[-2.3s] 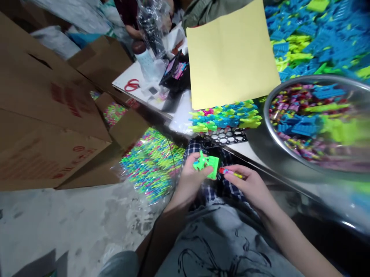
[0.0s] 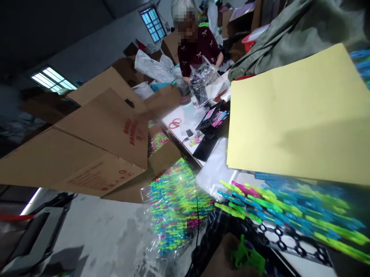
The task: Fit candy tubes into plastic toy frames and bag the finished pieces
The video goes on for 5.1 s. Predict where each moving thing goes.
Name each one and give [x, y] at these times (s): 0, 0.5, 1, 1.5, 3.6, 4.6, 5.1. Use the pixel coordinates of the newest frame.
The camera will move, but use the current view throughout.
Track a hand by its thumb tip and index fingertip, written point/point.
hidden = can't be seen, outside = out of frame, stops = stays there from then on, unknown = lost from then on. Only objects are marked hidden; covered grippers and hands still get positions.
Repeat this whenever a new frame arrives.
green plastic toy frame: [248, 256] [254, 261] outside outside [181, 223] [232, 251] [268, 243]
pink candy tube with red cap: hidden hidden outside outside [180, 251] outside outside
left hand: [261, 275]/[245, 254] outside/[246, 253] [247, 269]/[240, 257] outside [228, 254]/[234, 248] unknown

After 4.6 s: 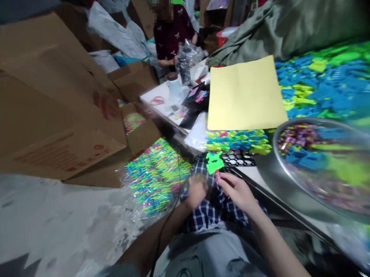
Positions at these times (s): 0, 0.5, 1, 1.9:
green plastic toy frame: [214, 162] [231, 158] [253, 153] [252, 150]
pink candy tube with red cap: [219, 177] [239, 173] hidden hidden
right hand: [218, 181]/[214, 177] [235, 170]/[233, 164] [249, 160]/[252, 159] [247, 158]/[248, 156]

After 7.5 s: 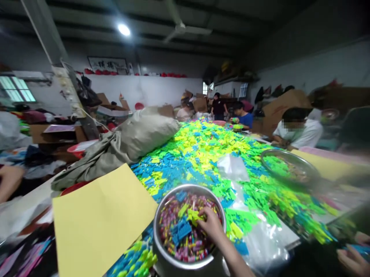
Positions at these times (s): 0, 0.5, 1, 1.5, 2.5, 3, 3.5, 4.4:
yellow plastic toy frame: [195, 216] outside outside outside outside outside outside hidden
pink candy tube with red cap: hidden hidden [172, 270] outside outside outside outside hidden
right hand: [198, 218]/[198, 216] outside [175, 259]/[171, 265] outside outside outside outside unknown

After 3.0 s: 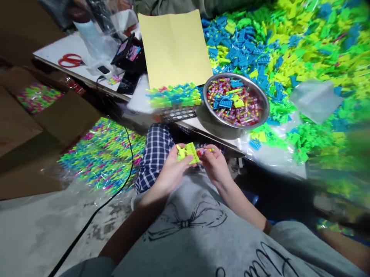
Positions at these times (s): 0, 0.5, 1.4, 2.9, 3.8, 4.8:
yellow plastic toy frame: [188, 153] [185, 146] [169, 175] [171, 145] [183, 120] [181, 110]
pink candy tube with red cap: [205, 152] [201, 145] [182, 171] [183, 140] [184, 130] hidden
left hand: [193, 156]/[186, 148] [189, 146]/[187, 141] [171, 178]/[175, 171] [178, 143]/[173, 143] [156, 140]/[147, 134] [159, 138]/[153, 128]
right hand: [206, 151]/[207, 149] [198, 147]/[203, 147] [182, 176]/[184, 174] [179, 140]/[184, 140] [180, 133]/[182, 132] [179, 115]/[178, 117]

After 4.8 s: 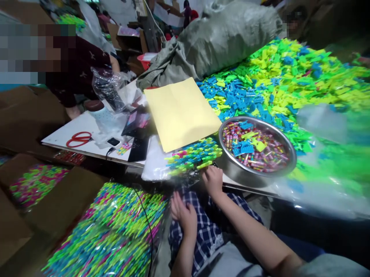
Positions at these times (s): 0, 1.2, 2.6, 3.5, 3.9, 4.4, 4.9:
yellow plastic toy frame: [258, 144] [258, 144] [216, 197] [206, 196] [208, 193] [210, 193] [205, 192]
pink candy tube with red cap: hidden hidden [239, 203] [230, 210] [229, 210] [228, 209] [224, 204]
left hand: [186, 204]/[177, 192] [185, 197]/[175, 189] [223, 198]/[222, 196] [215, 195]/[224, 192] [219, 194]/[228, 194] [219, 194]/[229, 194] [207, 195]/[214, 190]
right hand: [204, 171]/[203, 173] [270, 151]/[267, 141] [237, 209]/[232, 202] [229, 215]/[223, 209] [231, 213]/[224, 211] [229, 212]/[224, 212] [219, 207]/[216, 204]

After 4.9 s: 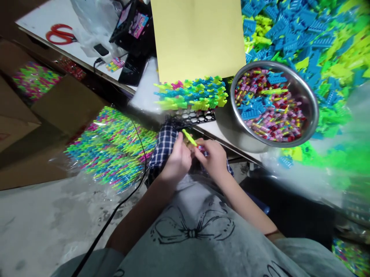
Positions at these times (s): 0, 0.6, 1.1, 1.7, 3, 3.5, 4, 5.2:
yellow plastic toy frame: [190, 138] [188, 140] [191, 141] [197, 139] [196, 140] [200, 142] [199, 140] [185, 141]
pink candy tube with red cap: [201, 149] [198, 154] [199, 155] [207, 155] [209, 154] [212, 155] [213, 158] [192, 151]
left hand: [186, 135]/[196, 135] [193, 135]/[203, 134] [196, 137]/[204, 139] [206, 137]/[214, 139] [203, 136]/[212, 136] [208, 136]/[216, 138] [209, 137]/[214, 140] [189, 139]/[195, 132]
right hand: [195, 150]/[193, 147] [198, 156]/[194, 151] [198, 159]/[196, 150] [205, 160]/[202, 155] [208, 158]/[203, 151] [210, 160]/[206, 151] [209, 160]/[206, 153] [190, 155]/[188, 142]

